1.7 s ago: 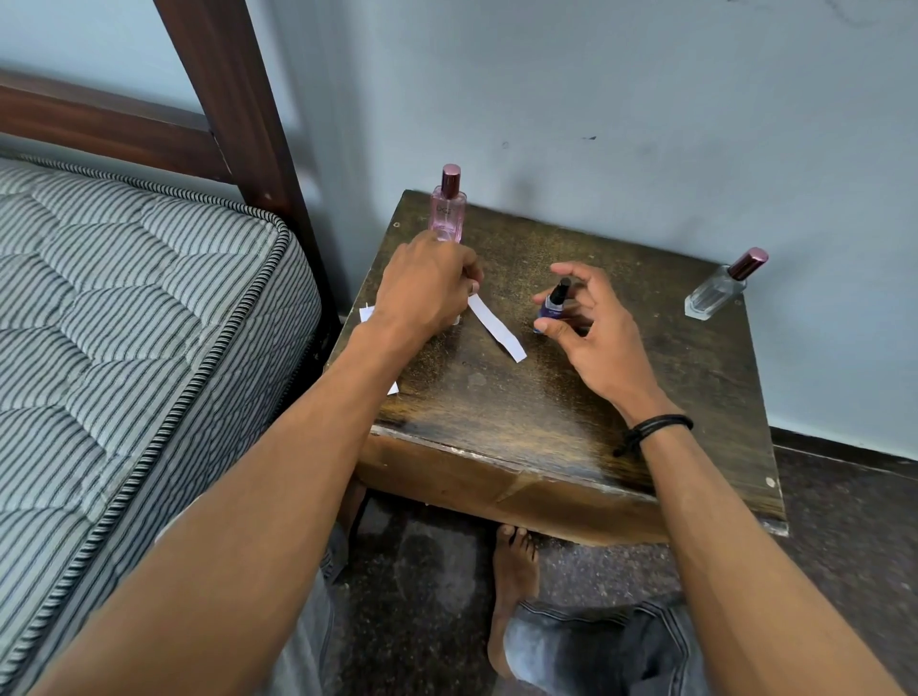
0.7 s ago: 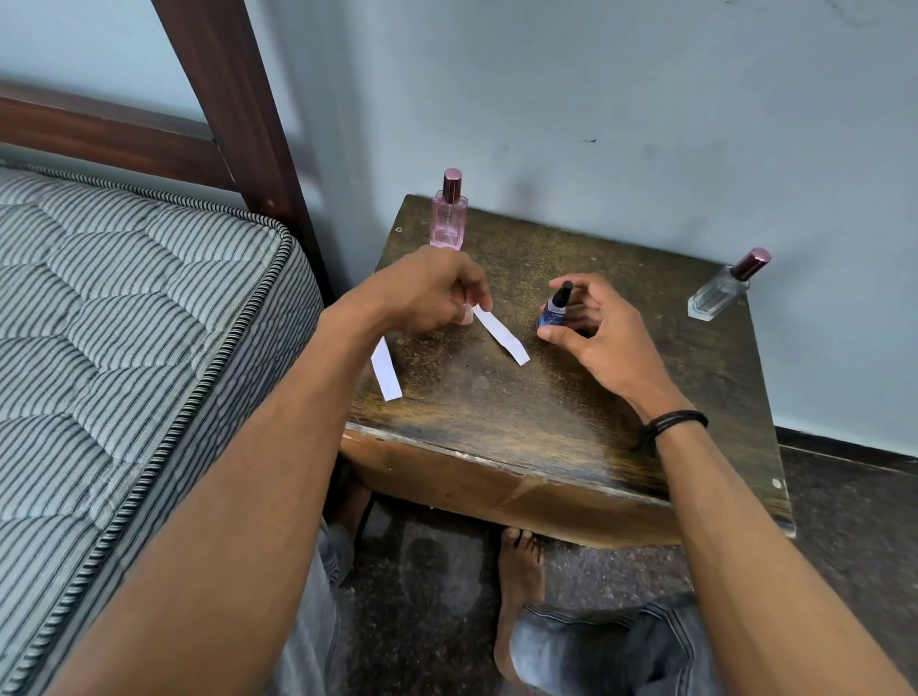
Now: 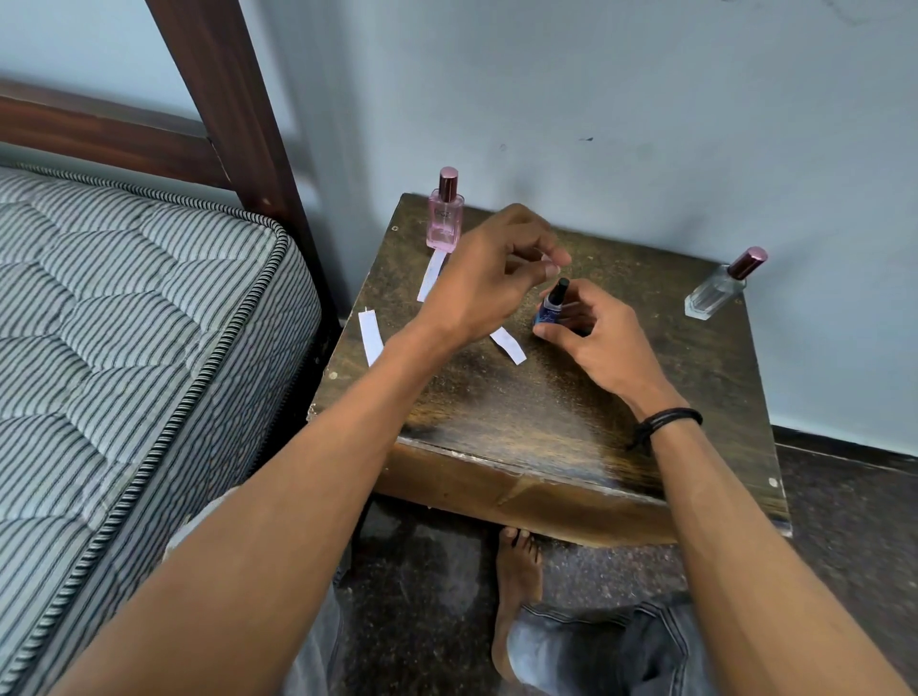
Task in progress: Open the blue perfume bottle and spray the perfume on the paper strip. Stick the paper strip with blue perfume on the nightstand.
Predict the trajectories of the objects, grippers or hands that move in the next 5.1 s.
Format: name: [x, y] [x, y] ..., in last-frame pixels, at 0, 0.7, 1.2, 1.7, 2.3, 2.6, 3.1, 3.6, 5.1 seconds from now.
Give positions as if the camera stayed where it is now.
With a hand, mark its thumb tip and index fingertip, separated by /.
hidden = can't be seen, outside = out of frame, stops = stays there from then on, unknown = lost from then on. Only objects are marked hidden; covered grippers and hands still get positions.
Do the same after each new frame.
small blue perfume bottle: [551, 306] [547, 311] [548, 309] [547, 311] [550, 309] [535, 297] [443, 293] [437, 308] [437, 303]
small clear plastic cap: [552, 268] [562, 282] [562, 284] [560, 286] [563, 284] [552, 268] [454, 261] [445, 278] [440, 275]
white paper strip: [503, 339] [503, 339] [503, 339] [503, 339] [503, 339] [503, 339] [503, 339] [494, 330] [548, 287]
left hand: [548, 269]/[559, 263] [559, 289]/[574, 285] [556, 289]/[569, 286] [559, 292]/[573, 282] [558, 289]/[570, 283] [548, 283]/[561, 258] [451, 277]/[457, 254] [444, 296]/[452, 273] [531, 310]/[529, 312]
right hand: [535, 331]/[543, 302] [536, 330]/[542, 295] [535, 328]/[542, 298] [535, 327]/[541, 295] [536, 325]/[543, 302] [521, 309]/[528, 285] [500, 296]/[496, 288] [469, 302]/[473, 298] [560, 268]/[561, 269]

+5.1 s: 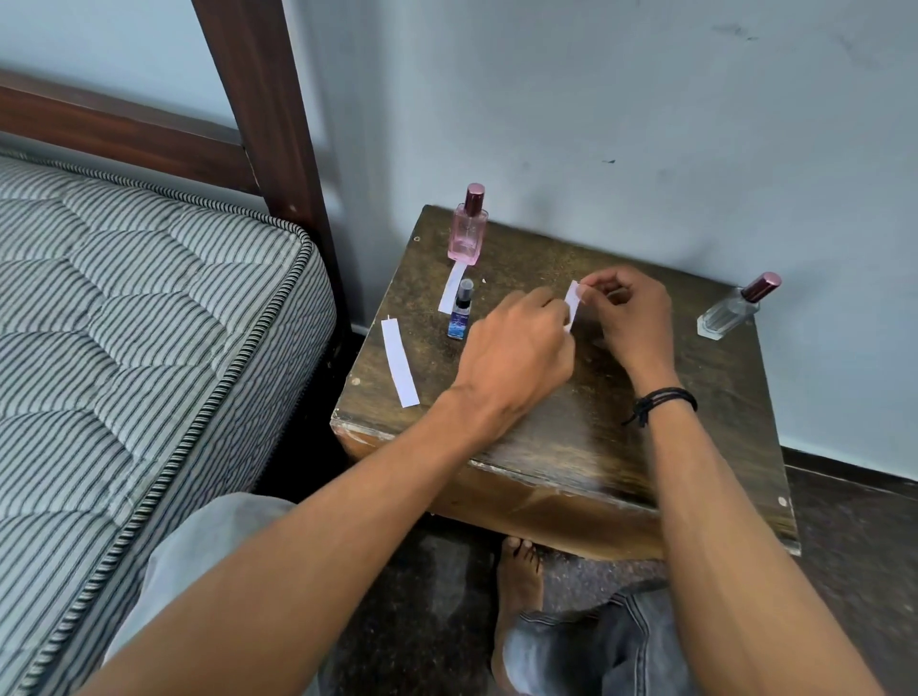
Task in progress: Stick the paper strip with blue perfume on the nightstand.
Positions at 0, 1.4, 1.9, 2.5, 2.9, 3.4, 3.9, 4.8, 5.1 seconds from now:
small blue perfume bottle: [460, 314] [460, 314] [460, 314] [460, 314] [460, 314] [460, 314] [460, 314] [518, 293] [573, 277]
small clear plastic cap: [466, 287] [466, 287] [466, 287] [466, 287] [466, 287] [466, 287] [466, 287] [527, 270] [586, 251]
white paper strip: [571, 304] [578, 312] [586, 311] [591, 311] [600, 304] stops
left hand: [554, 325]/[551, 327] [558, 355]/[576, 339] [568, 357]/[582, 338] [574, 364]/[585, 341] [573, 360]/[581, 358] [491, 214]/[497, 211] [438, 291]/[457, 287] [501, 301]/[508, 289] [545, 297]/[568, 278]
right hand: [579, 285]/[581, 286] [584, 289]/[584, 289] [592, 288]/[592, 288] [593, 288]/[588, 289] [608, 281]/[604, 277] [590, 267]/[586, 265] [467, 336]/[472, 303] [518, 314]/[521, 300] [573, 292]/[573, 276]

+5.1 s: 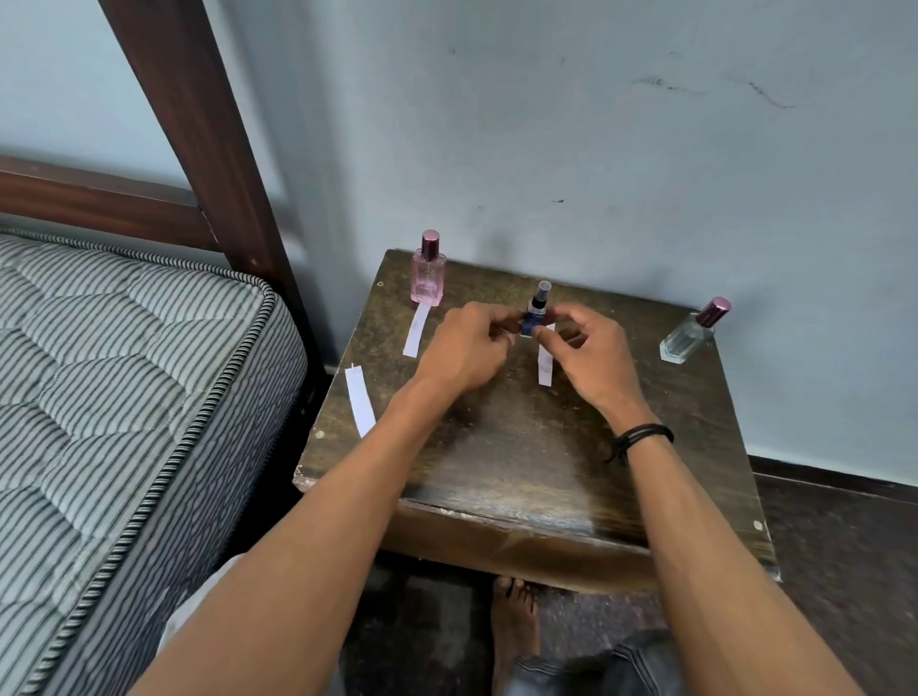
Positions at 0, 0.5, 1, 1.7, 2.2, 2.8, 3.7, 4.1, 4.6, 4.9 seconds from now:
small blue perfume bottle: [534, 314] [563, 309] stops
small clear plastic cap: [544, 288] [575, 287] stops
left hand: [508, 336]/[529, 315] [528, 356]/[555, 315] [534, 358]/[546, 306] [536, 357]/[547, 306] [535, 354]/[546, 305] [535, 341]/[552, 335] stops
right hand: [535, 328]/[534, 313] [564, 324]/[567, 309] [559, 322]/[562, 307] [562, 321]/[562, 307] [561, 321]/[562, 307] [560, 324]/[563, 309] [558, 322]/[562, 308] [558, 323]/[562, 308] [554, 327]/[562, 308] [550, 323]/[561, 309]

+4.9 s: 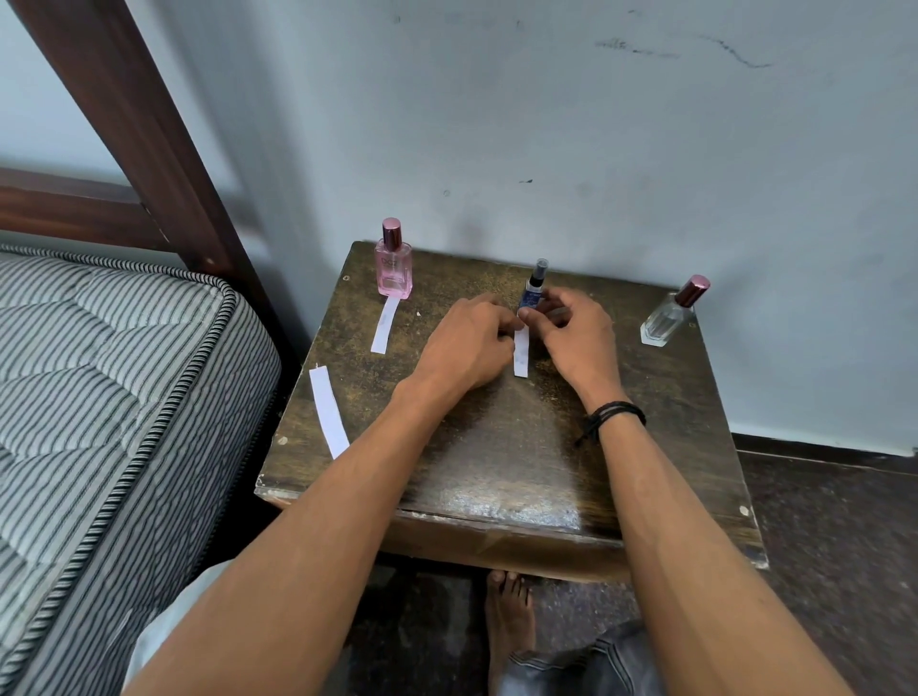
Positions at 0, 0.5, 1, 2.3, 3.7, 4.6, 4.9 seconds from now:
white paper strip: [328, 412] [328, 412] [328, 412] [311, 400] [273, 389] [294, 399] [273, 392]
white paper strip: hidden hidden hidden hidden [332, 357] [349, 354] [355, 351]
left hand: [503, 334]/[519, 320] [464, 353]/[475, 350] [302, 349]/[316, 331] [297, 392]/[303, 370] [306, 365]/[308, 368] [312, 361]/[314, 361] [306, 354]/[305, 368]
right hand: [523, 310]/[535, 294] [543, 329]/[554, 307] [439, 384]/[444, 366] [319, 427]/[316, 406] [343, 393]/[337, 356] [351, 358]/[344, 349] [370, 348]/[366, 340]

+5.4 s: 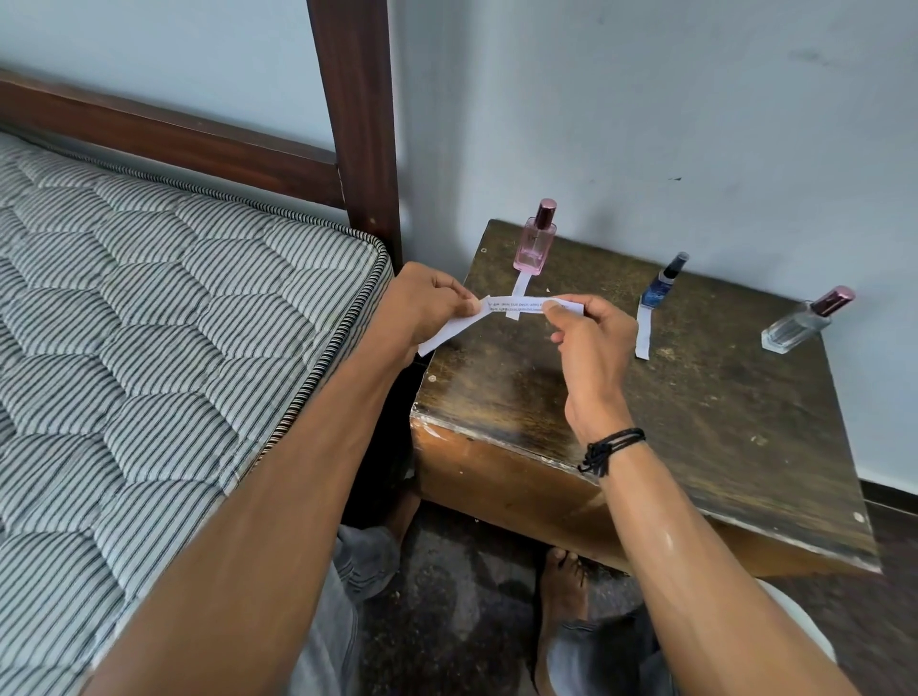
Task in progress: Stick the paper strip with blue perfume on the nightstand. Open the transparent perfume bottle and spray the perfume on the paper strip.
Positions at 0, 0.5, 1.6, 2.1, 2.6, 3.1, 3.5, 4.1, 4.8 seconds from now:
white paper strip: [452, 329] [442, 315] [453, 356] stops
white paper strip: [535, 306] [604, 279] [597, 298] [673, 331] [702, 368] [669, 400] [659, 404] stops
left hand: [477, 308]/[478, 310] [444, 296]/[455, 296] [458, 325]/[453, 327] [579, 319]/[569, 344] [634, 359]/[644, 340] [623, 369]/[641, 354] [624, 369]/[642, 357] [626, 370]/[642, 357] [618, 360]/[624, 352]
right hand: [552, 308]/[547, 298] [615, 286]/[618, 279] [617, 300]/[614, 289] [692, 323]/[687, 310] [711, 365]/[701, 353] [702, 398]/[694, 395] [677, 412]/[664, 407] [678, 413]/[669, 415] [754, 369]/[754, 371]

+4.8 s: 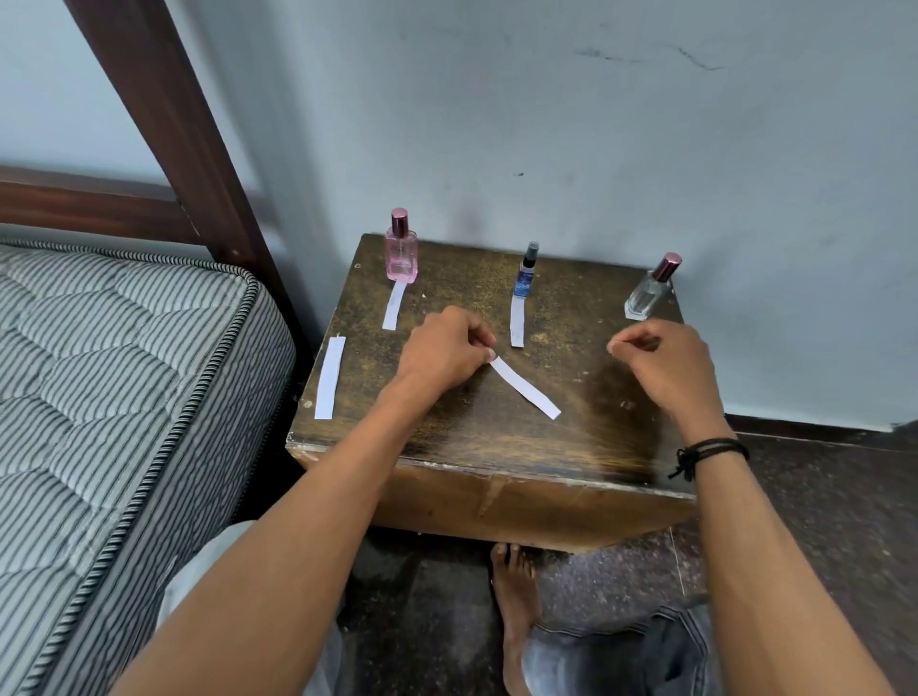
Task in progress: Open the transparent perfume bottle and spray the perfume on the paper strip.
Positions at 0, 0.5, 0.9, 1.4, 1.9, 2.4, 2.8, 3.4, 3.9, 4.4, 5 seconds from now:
white paper strip: [525, 387] [525, 389] [529, 394] [528, 394] [527, 396] [527, 396] [527, 396] [527, 396] [536, 398] [535, 398] [543, 399]
transparent glass perfume bottle: [648, 296] [648, 293] [645, 299] [606, 303] [538, 345] [516, 357] [539, 350] [584, 338] [585, 339] [591, 346] [601, 369]
metallic pink bottle cap: [667, 267] [666, 267] [665, 272] [627, 275] [546, 303] [502, 294] [461, 317] [468, 343] hidden hidden hidden
left hand: [491, 352]/[495, 344] [490, 365]/[498, 352] [494, 369]/[502, 357] [501, 343]/[506, 343] [523, 314]/[523, 278] [501, 301]/[499, 272] [469, 328]/[468, 304] [475, 362]/[480, 328] [488, 366]/[485, 365] [498, 367]/[486, 362] [501, 355]/[512, 356]
right hand: [610, 339]/[610, 341] [623, 294]/[655, 287] [634, 290]/[646, 292] [593, 298]/[607, 294] [520, 340]/[537, 337] [498, 360]/[515, 338] [520, 347]/[533, 328] [553, 337]/[593, 311] [577, 315]/[592, 276] [577, 322]/[585, 288] [580, 363]/[578, 326]

